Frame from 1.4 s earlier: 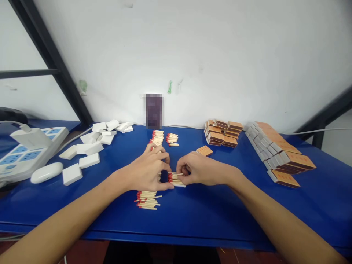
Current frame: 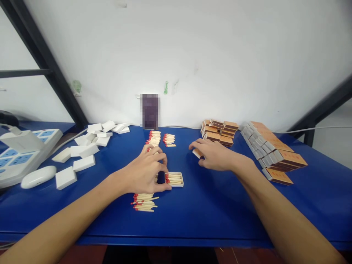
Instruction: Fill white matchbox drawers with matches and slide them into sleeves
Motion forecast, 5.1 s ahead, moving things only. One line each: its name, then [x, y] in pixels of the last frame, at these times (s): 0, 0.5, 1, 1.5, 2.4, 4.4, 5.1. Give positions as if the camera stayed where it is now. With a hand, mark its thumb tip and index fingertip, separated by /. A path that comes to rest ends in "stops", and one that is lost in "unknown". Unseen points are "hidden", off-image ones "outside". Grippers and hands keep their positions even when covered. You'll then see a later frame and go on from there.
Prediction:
white matchbox drawer: [174, 180] [172, 176] [174, 177] [169, 162] [167, 159] hidden hidden
orange matchbox sleeve: [199, 153] [189, 178] [183, 176] [180, 161] [175, 157] [288, 175] [280, 173]
left hand: [172, 189]/[166, 178] [172, 187]/[165, 175] [174, 189]/[168, 175] [168, 159]/[168, 160] [170, 156]/[172, 147] [174, 210]/[195, 205] [119, 131]/[123, 129]
right hand: [200, 158]/[190, 152] [192, 190]/[176, 170] [186, 186]/[172, 169] [182, 170]/[173, 156] [175, 167]/[168, 152] [276, 178]/[273, 172] [211, 140]/[205, 134]

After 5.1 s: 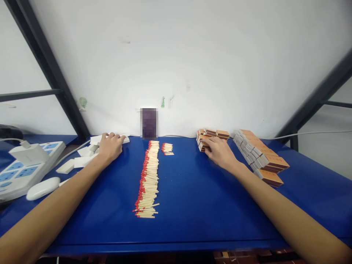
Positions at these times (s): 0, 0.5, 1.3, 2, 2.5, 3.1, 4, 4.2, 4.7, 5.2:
orange matchbox sleeve: [205, 144] [194, 161] [199, 161] stops
small pile of red-tipped matches: [168, 148] [168, 148] [167, 149] [168, 155] stops
left hand: [121, 142]/[125, 140] [122, 144]/[123, 143] [173, 182]/[177, 179] [171, 181]/[172, 176] [171, 192]/[169, 181] stops
right hand: [206, 148]/[200, 142] [188, 158]/[187, 152] [165, 155]/[162, 144] [173, 160]/[167, 153] [175, 159]/[170, 158] [174, 161]/[172, 164] [172, 162]/[170, 164] [172, 162]/[169, 163] [172, 161]/[169, 164] [172, 161]/[171, 164]

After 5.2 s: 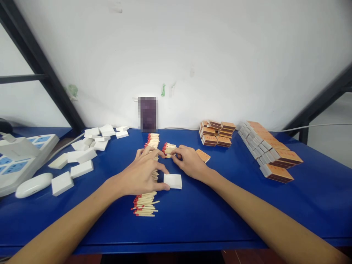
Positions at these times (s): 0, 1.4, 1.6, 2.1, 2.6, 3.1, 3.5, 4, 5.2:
few red-tipped matches: [169, 156] [171, 161] stops

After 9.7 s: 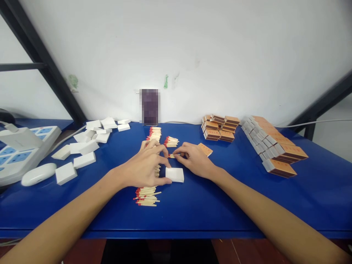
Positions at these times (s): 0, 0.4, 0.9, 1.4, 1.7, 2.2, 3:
right hand: [175, 155]/[172, 157] [177, 159]/[174, 161] [173, 145]/[170, 148] [174, 148]/[173, 149] [174, 148]/[172, 149] [176, 150]/[174, 152] [177, 151]/[176, 153]

